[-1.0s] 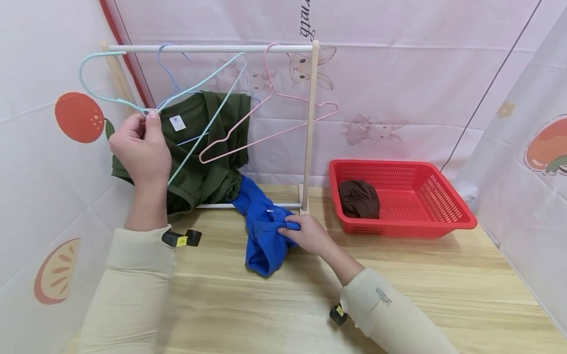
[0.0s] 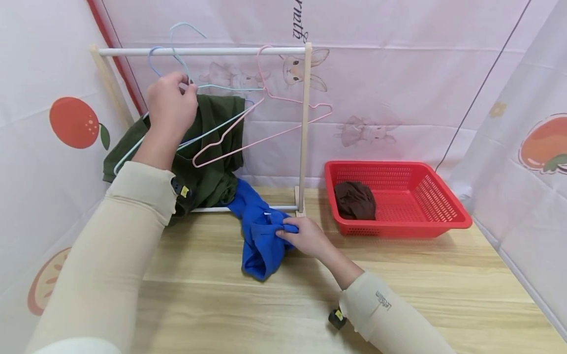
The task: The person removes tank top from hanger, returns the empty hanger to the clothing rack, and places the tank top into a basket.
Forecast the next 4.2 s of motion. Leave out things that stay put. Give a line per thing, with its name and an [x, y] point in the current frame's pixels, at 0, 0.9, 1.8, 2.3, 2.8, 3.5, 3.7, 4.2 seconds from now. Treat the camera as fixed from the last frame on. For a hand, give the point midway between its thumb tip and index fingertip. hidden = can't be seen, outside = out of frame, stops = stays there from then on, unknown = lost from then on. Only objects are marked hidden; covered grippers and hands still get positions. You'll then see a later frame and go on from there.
mint green hanger: [199, 110] [215, 120] [228, 118] stops
blue tank top: [260, 230] [262, 230] [264, 226] [268, 221] [276, 221] [282, 211] [283, 209] [293, 209]
left hand: [190, 83] [213, 92] [217, 98] [247, 140] [267, 196] [277, 219] [277, 220] [275, 214]
right hand: [273, 231] [275, 231] [281, 219] [290, 208] [295, 201] [296, 198] [298, 197] [308, 199]

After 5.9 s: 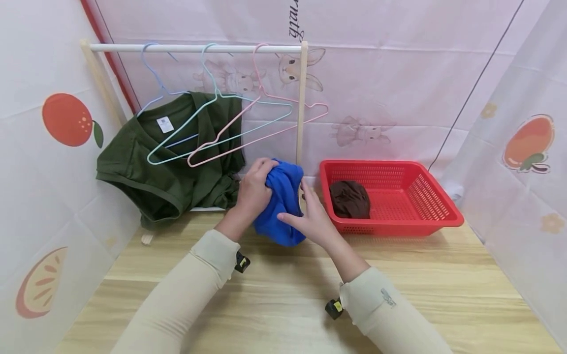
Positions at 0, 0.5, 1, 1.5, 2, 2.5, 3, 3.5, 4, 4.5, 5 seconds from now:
blue tank top: [282, 201] [286, 198] [282, 195] [281, 196] [275, 210] [282, 212] [289, 208] [297, 207] [295, 208] [283, 197] [287, 190]
left hand: [268, 171] [278, 176] [270, 169] [261, 187] [265, 183] [287, 199] [291, 199] [297, 196] [293, 198] [280, 187] [287, 186]
right hand: [287, 194] [271, 196] [276, 199] [289, 195] [285, 198] [281, 196] [288, 189] [298, 183] [295, 186] [297, 185] [281, 193]

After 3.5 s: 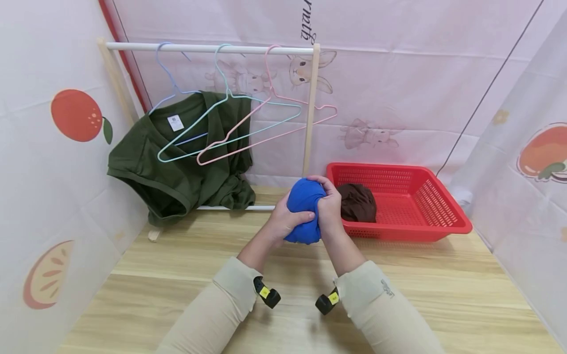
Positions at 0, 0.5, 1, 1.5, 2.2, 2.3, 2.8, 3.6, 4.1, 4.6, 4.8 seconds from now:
blue tank top: [304, 208] [303, 209] [294, 197] [299, 189] [317, 186] [321, 185] [343, 181] [399, 177] [388, 192] [383, 199] [383, 200]
left hand: [304, 197] [300, 200] [288, 188] [294, 187] [307, 193] [311, 193] [328, 190] [365, 210] [369, 215] stops
right hand: [306, 184] [303, 187] [305, 186] [289, 193] [311, 187] [314, 186] [335, 180] [396, 171] [384, 184] [377, 193] [377, 196]

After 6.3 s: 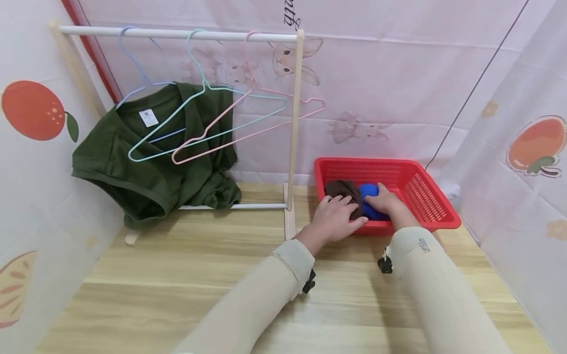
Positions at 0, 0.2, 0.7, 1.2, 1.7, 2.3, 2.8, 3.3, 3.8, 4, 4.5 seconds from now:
left hand: [359, 212] [358, 212] [354, 207] [336, 198] [302, 189] [266, 181] [229, 169] [167, 125] [134, 91] [130, 85] [140, 86]
right hand: [369, 188] [369, 186] [368, 184] [352, 174] [311, 154] [286, 144] stops

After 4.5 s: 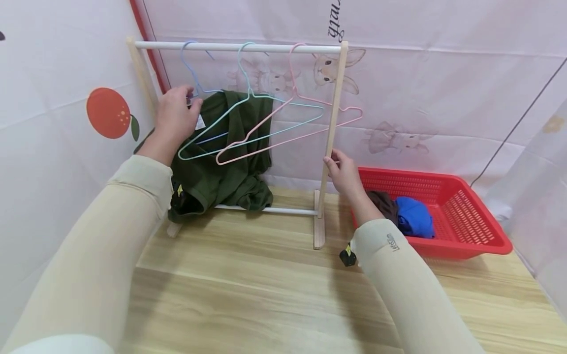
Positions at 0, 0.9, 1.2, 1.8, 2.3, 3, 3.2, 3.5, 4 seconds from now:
dark green tank top: [213, 160] [219, 159] [220, 160] [219, 157] [217, 154] [218, 152] [217, 148] [213, 158] [207, 174]
light blue hanger: [204, 103] [205, 104] [205, 104] [200, 101] [195, 97] [193, 95] [191, 93] [190, 104] [187, 129]
left hand: [194, 94] [199, 91] [201, 93] [195, 88] [188, 83] [185, 80] [182, 78] [183, 90] [182, 116]

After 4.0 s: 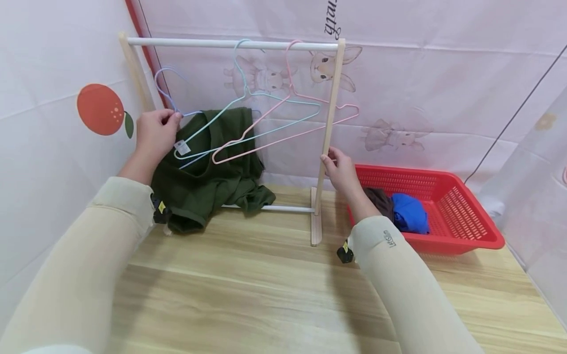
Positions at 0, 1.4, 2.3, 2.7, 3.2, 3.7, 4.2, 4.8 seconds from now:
dark green tank top: [205, 173] [200, 201] [218, 206] [241, 208] [258, 213] [265, 214] [269, 209] [271, 208]
light blue hanger: [183, 127] [176, 180] [216, 183] [244, 183] [272, 189] [271, 189] [267, 183] [267, 182]
left hand: [178, 114] [172, 173] [213, 179] [240, 177] [266, 182] [264, 181] [258, 177] [257, 177]
right hand: [318, 153] [318, 153] [324, 149] [312, 163] [291, 185] [311, 186] [328, 180] [335, 178]

